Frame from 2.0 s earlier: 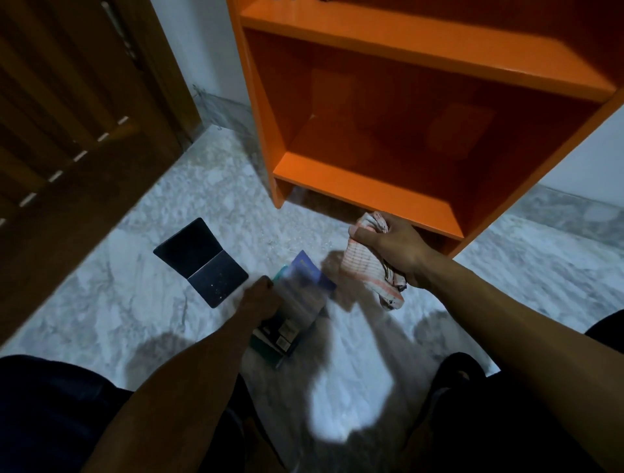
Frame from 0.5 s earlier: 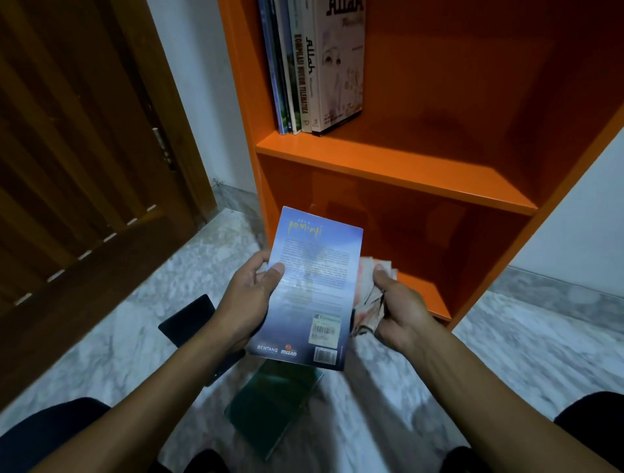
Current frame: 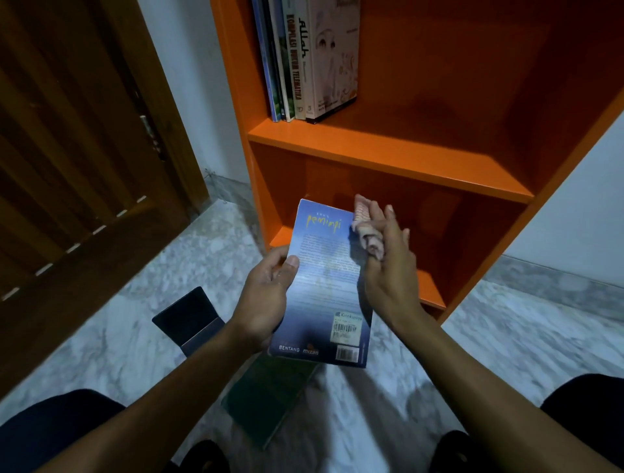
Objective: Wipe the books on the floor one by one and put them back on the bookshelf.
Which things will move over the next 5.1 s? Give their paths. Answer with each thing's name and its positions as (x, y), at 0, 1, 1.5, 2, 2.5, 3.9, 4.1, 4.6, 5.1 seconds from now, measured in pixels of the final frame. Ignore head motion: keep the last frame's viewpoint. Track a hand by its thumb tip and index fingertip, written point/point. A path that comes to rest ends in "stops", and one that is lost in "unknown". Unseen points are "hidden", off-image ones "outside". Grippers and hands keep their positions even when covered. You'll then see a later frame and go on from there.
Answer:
blue paperback book: (325, 283) (321, 299) (301, 273) (252, 237) (277, 265) (313, 308) (291, 298) (245, 259) (313, 321)
white and orange checked cloth: (367, 228) (380, 230) (315, 299) (305, 334) (312, 339) (343, 242) (322, 265) (300, 316) (358, 223)
left hand: (293, 257)/(307, 252) (303, 262)/(317, 261) (278, 268)/(290, 262) (216, 232)/(227, 223) (243, 243)/(246, 231) (300, 259)/(295, 224) (277, 250)/(267, 221) (219, 230)/(204, 209) (295, 269)/(294, 238)
right hand: (373, 255)/(359, 222) (373, 227)/(371, 211) (308, 310)/(289, 279) (310, 314)/(305, 316) (305, 299)/(300, 290) (349, 256)/(339, 228) (326, 280)/(315, 259) (309, 317)/(293, 310) (365, 235)/(357, 210)

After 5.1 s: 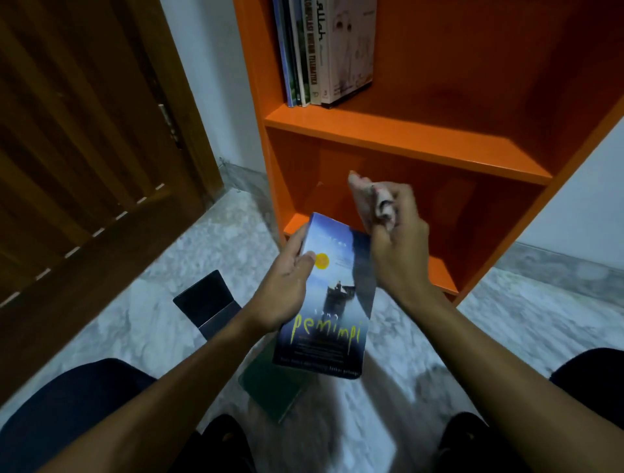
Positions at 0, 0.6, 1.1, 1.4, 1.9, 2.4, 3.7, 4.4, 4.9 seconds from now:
blue paperback book: (330, 295) (288, 254) (265, 235) (310, 238) (347, 66) (379, 18) (360, 30) stops
teal paperback book: (273, 385) (273, 385) (273, 385) (273, 385) (273, 385) (273, 385) (273, 385) (273, 385) (307, 350)
white and orange checked cloth: (373, 203) (303, 281) (329, 319) (358, 288) (398, 132) (425, 77) (384, 266) (370, 323) (362, 330)
left hand: (311, 249)/(310, 219) (253, 234)/(256, 215) (220, 215)/(218, 195) (278, 197)/(286, 179) (306, 109)/(308, 103) (339, 53)/(347, 45) (291, 228)/(287, 228) (286, 355)/(267, 338) (276, 374)/(259, 356)
right hand: (381, 215)/(372, 190) (312, 316)/(282, 294) (312, 270)/(319, 277) (331, 244)/(326, 239) (382, 75)/(385, 84) outside/(443, 20) (378, 238)/(381, 242) (365, 298)/(370, 302) (356, 302)/(357, 307)

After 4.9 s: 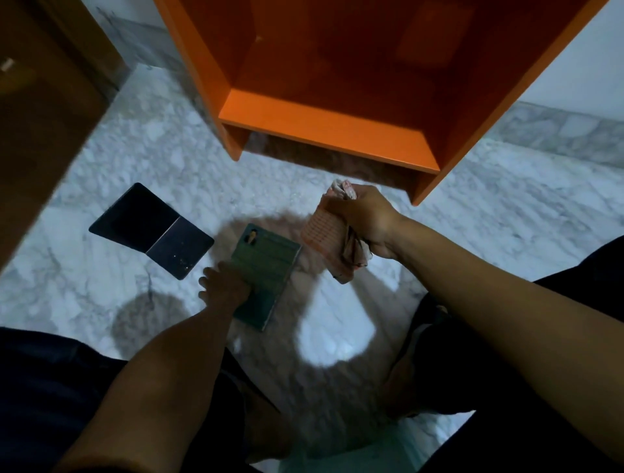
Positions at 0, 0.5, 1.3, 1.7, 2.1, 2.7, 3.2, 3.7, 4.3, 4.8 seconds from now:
teal paperback book: (261, 276) (259, 239) hidden outside hidden (96, 6) outside (239, 82) (129, 43) (197, 126)
white and orange checked cloth: (333, 232) (338, 216) outside (258, 128) (330, 73) (215, 109) (293, 191) (333, 204) (283, 185) (350, 130)
left hand: (247, 286)/(225, 271) (235, 229)/(238, 228) (206, 105)/(230, 85) (127, 77)/(147, 57) (152, 66)/(184, 48) (169, 100)/(192, 86) (109, 78)/(130, 52) (202, 111)/(228, 108) (247, 132)/(217, 91) (195, 112)/(197, 99)
right hand: (323, 200)/(324, 207) (334, 191)/(339, 188) outside (276, 180)/(224, 143) outside (229, 150)/(170, 73) (309, 159)/(291, 160) (311, 155)/(303, 143) (267, 202)/(257, 151) (363, 71)/(348, 81)

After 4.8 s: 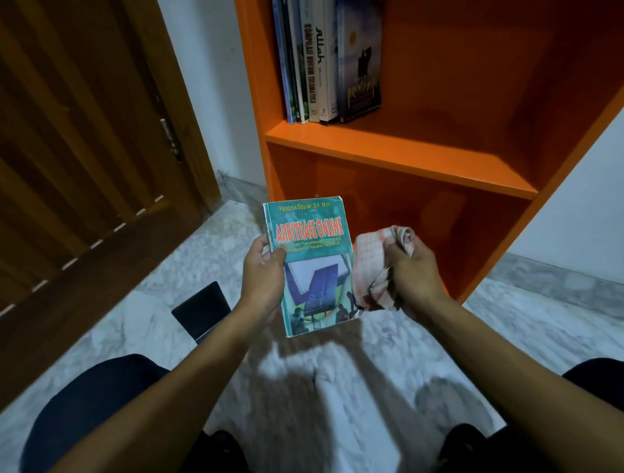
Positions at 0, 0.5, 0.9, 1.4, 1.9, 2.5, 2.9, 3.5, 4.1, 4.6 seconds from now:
teal paperback book: (312, 265) (314, 257) (284, 238) (312, 262) (291, 246) (289, 237) (341, 189) (376, 52) (367, 54) (367, 61)
white and orange checked cloth: (378, 267) (332, 210) (330, 303) (365, 219) (296, 265) (344, 311) (376, 243) (406, 109) (404, 140) (355, 206)
left hand: (285, 246)/(287, 239) (281, 230)/(287, 217) (256, 222)/(263, 211) (281, 231)/(291, 223) (258, 231)/(270, 224) (250, 216)/(264, 206) (295, 173)/(307, 153) (341, 98)/(329, 99) (342, 99)/(339, 91) (292, 141)/(287, 141)
right hand: (387, 236)/(378, 239) (339, 239)/(316, 203) (345, 319)/(320, 299) (370, 190)/(363, 195) (298, 297)/(268, 266) (330, 271)/(340, 262) (363, 206)/(361, 192) (415, 51)/(436, 41) (403, 92)/(417, 84) (352, 176)/(348, 181)

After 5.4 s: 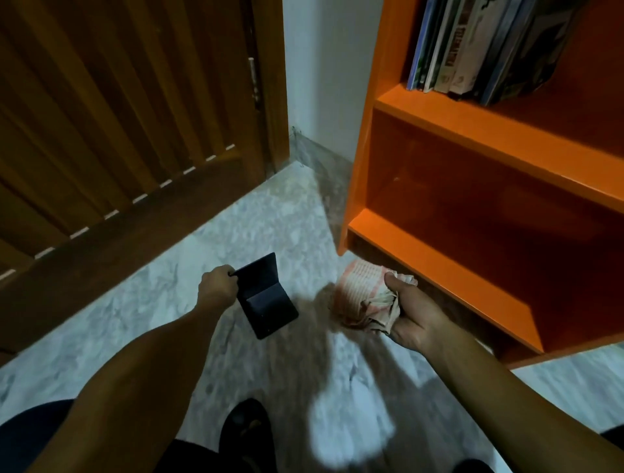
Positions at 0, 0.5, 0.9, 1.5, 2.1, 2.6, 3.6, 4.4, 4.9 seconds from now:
black L-shaped metal bookend: (263, 295) (330, 258) (458, 299) (478, 260) (473, 289) (461, 244) (460, 247) (460, 261) (430, 278)
white and orange checked cloth: (369, 296) (404, 265) (487, 205) (378, 247) (462, 187) (352, 260) (347, 267) (403, 259) (325, 305)
left hand: (232, 279)/(235, 279) (281, 218)/(285, 229) (355, 190)/(360, 204) (371, 176)/(381, 195) (389, 190)/(405, 196) (349, 164)/(366, 164) (359, 157)/(369, 150) (384, 169)/(396, 167) (363, 169)/(371, 164)
right hand: (382, 276)/(359, 281) (410, 252)/(394, 251) (500, 191)/(491, 175) (367, 275)/(353, 228) (435, 209)/(468, 158) (355, 273)/(335, 239) (348, 260)/(338, 240) (390, 278)/(406, 237) (316, 325)/(297, 307)

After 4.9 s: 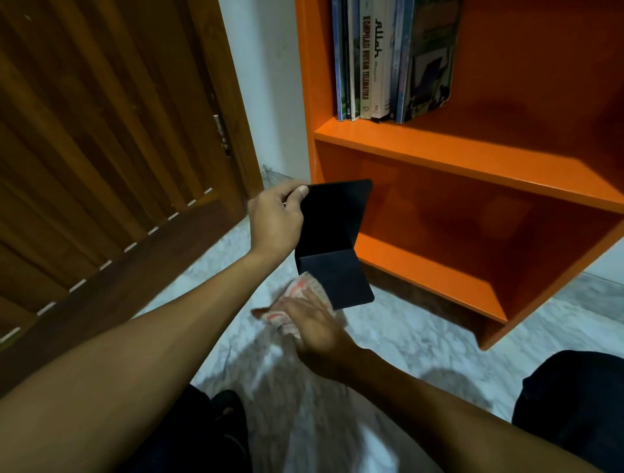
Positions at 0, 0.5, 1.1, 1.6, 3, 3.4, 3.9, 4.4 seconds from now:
black L-shaped metal bookend: (333, 244) (336, 230) (352, 241) (327, 206) (325, 218) (318, 222) (339, 266) (336, 264)
white and orange checked cloth: (295, 302) (343, 332) (388, 264) (361, 267) (343, 267) (382, 283) (371, 285) (405, 258)
left hand: (301, 185)/(309, 180) (284, 177)/(295, 170) (339, 185)/(277, 182) (293, 203)/(284, 182) (276, 190)/(289, 186) (262, 201)/(275, 197) (278, 233)/(275, 215) (306, 238)/(318, 226)
right hand: (291, 321)/(271, 308) (352, 308)/(344, 308) (376, 247)/(385, 246) (366, 255)/(379, 229) (355, 289)/(330, 276) (400, 261)/(390, 264) (379, 255)/(370, 261) (419, 233)/(412, 230)

